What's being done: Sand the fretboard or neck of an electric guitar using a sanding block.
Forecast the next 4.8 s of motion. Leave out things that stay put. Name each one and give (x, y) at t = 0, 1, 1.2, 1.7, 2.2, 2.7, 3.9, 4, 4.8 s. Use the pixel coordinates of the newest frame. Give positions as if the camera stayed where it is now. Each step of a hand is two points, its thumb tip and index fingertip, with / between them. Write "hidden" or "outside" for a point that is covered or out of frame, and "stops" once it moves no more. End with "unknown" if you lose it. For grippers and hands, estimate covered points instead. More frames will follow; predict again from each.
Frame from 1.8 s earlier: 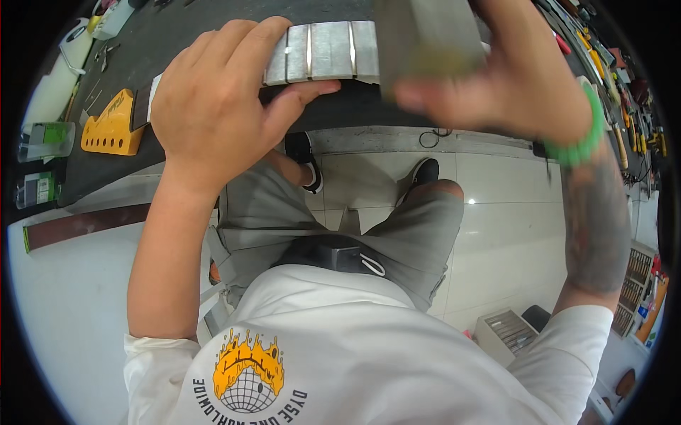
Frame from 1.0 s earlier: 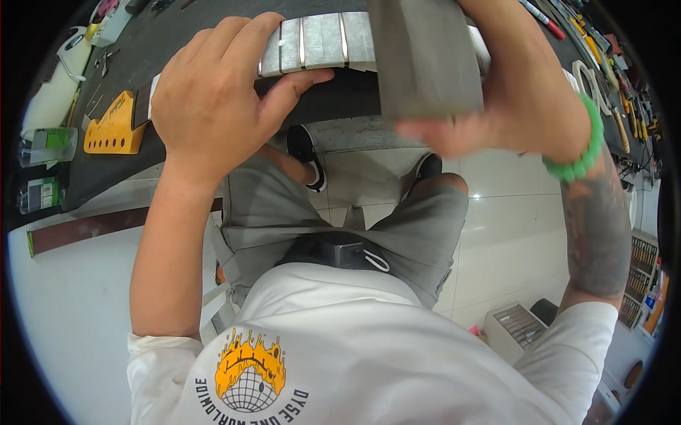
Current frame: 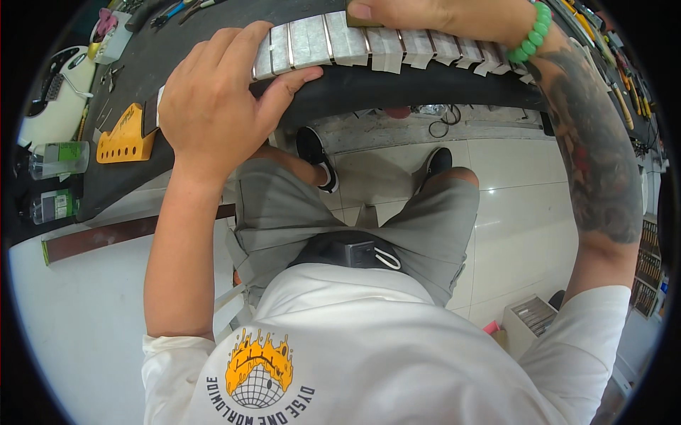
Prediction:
dark gray sanding block: (364, 13) (387, 27) (388, 30) (473, 1) (406, 67) (378, 39) outside outside (437, 71)
left hand: (302, 67)/(266, 28) (296, 66)/(265, 28) (296, 70)/(262, 29) (301, 70)/(264, 29) (306, 70)/(266, 25) (313, 77)/(272, 27) (313, 74)/(270, 27) (314, 77)/(270, 30) (310, 80)/(270, 34)
right hand: (368, 24)/outside (394, 71)/outside (381, 73)/outside unknown

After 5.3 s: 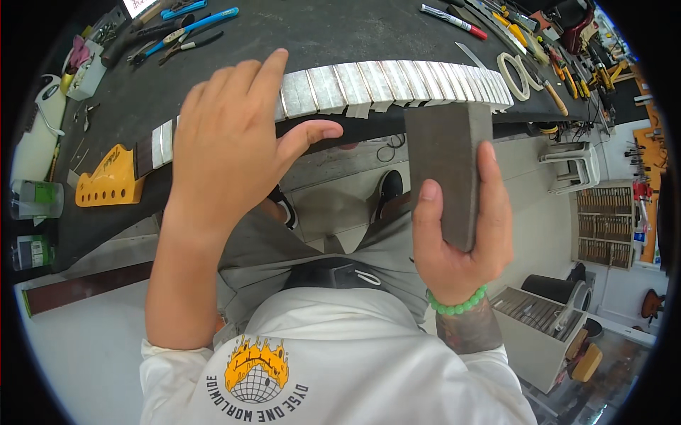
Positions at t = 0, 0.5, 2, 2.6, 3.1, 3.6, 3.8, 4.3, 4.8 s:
dark gray sanding block: (449, 170) (408, 136) (382, 33) (406, 89) (418, 100) (418, 103) (394, 55) (384, 46) (384, 48)
left hand: (328, 129)/(286, 52) (325, 118)/(281, 73) (328, 133)/(285, 87) (326, 135)/(281, 90) (323, 135)/(281, 90) (321, 138)/(281, 92) (320, 133)/(281, 87) (323, 134)/(283, 85) (327, 127)/(284, 78)
right hand: (436, 182)/(484, 140) (399, 151)/(438, 103) (383, 46)/outside (400, 87)/(421, 31) (405, 94)/(438, 45) (404, 94)/(438, 46) (387, 56)/(406, 12) (384, 54)/(395, 9) (385, 68)/(396, 16)

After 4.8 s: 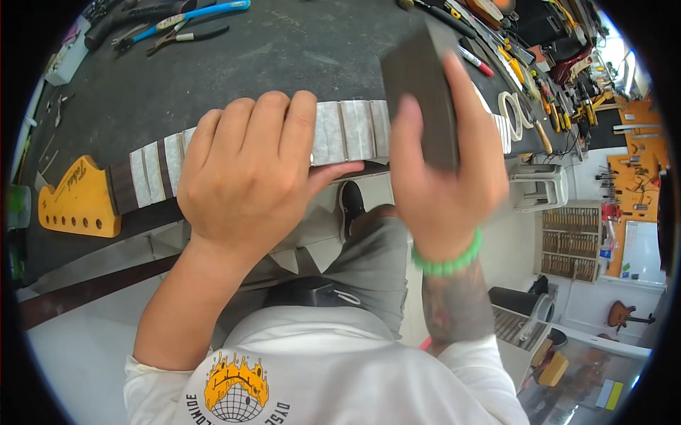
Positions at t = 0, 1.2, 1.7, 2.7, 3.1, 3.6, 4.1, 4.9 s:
dark gray sanding block: (424, 93) (449, 100) (439, 136) (439, 167) (425, 143) (413, 89) (423, 161) (418, 118)
right hand: (415, 112)/(450, 66) (435, 109)/(471, 63) (434, 202)/(459, 102) (425, 208)/(417, 100) (416, 171)/(405, 62) (393, 134)/(396, 21) (399, 175)/(414, 90) (405, 157)/(398, 37)

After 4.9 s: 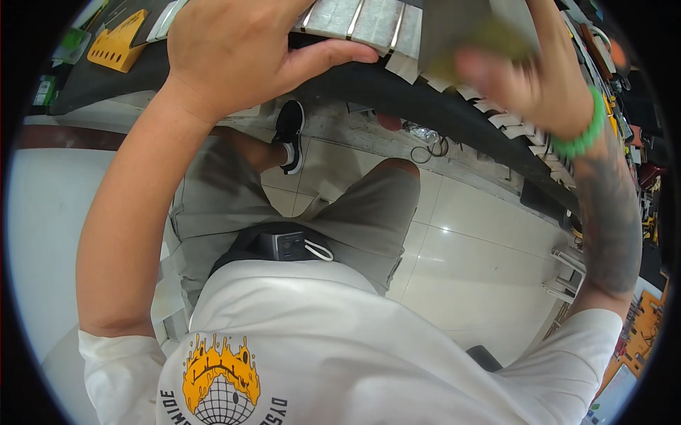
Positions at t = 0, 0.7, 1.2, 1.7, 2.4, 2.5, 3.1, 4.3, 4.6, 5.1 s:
dark gray sanding block: (473, 40) (461, 20) (460, 69) (483, 45) (467, 26) (469, 33) (467, 35) (518, 98) (498, 75) (514, 87)
right hand: (447, 92)/outside (433, 56)/outside (415, 108)/outside (449, 83)/outside (423, 44)/outside (427, 74)/outside (433, 72)/outside (471, 146)/(575, 41) (441, 147)/(543, 35) (465, 103)/(586, 74)

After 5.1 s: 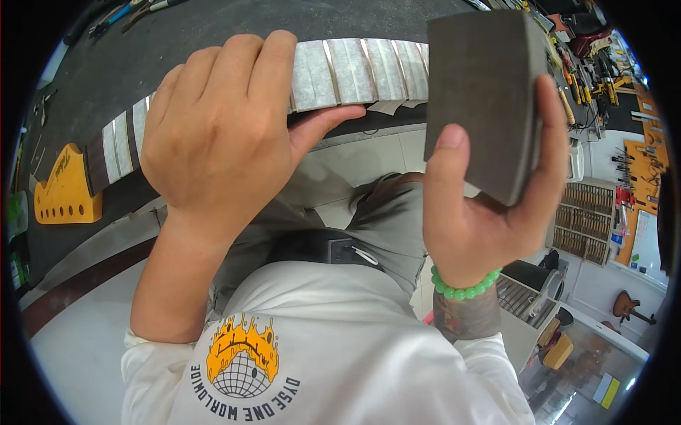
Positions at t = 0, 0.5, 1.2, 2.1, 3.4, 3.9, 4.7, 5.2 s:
dark gray sanding block: (484, 101) (432, 41) (465, 135) (471, 114) (436, 9) outside (474, 96) (449, 67)
left hand: (324, 102)/(280, 42) (333, 102)/(281, 44) (332, 117)/(284, 54) (322, 120)/(274, 57) unknown
right hand: (446, 121)/(539, 75) (416, 59)/outside (425, 132)/(512, 89) (432, 113)/(517, 73) (404, 14)/outside (399, 7)/outside (439, 99)/(533, 83) (421, 82)/(501, 47)

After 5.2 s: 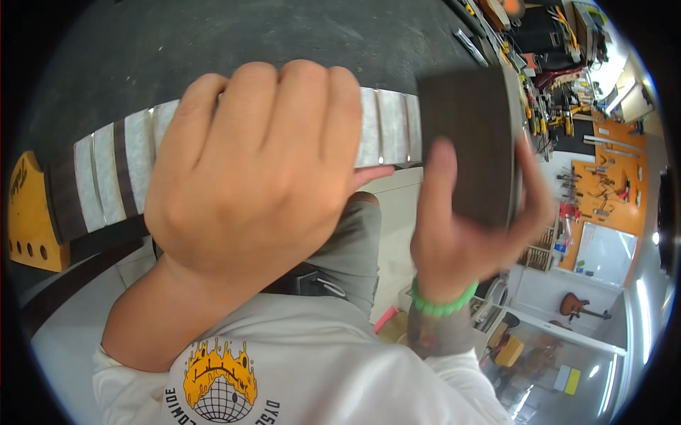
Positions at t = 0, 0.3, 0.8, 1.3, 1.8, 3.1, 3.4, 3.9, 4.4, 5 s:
dark gray sanding block: (470, 143) (460, 186) (458, 203) (513, 183) (468, 226) (465, 105) (457, 187) (469, 203) (477, 195) (464, 81)
left hand: (338, 161)/(308, 87) (348, 168)/(308, 88) (340, 159)/(312, 76) (335, 149)/(321, 74) (339, 142)/(320, 70) (344, 151)/(322, 75) (342, 154)/(308, 85) (348, 166)/(315, 104) (357, 169)/(334, 117) (357, 154)/(355, 102)
right hand: (438, 147)/(521, 141) (422, 191)/(505, 189) (415, 190)/(495, 181) (486, 181)/(552, 193) (463, 241)/(506, 229) (430, 135)/(512, 106) (416, 197)/(502, 181) (422, 210)/(511, 186) (432, 193)/(524, 175) (439, 98)/(517, 55)

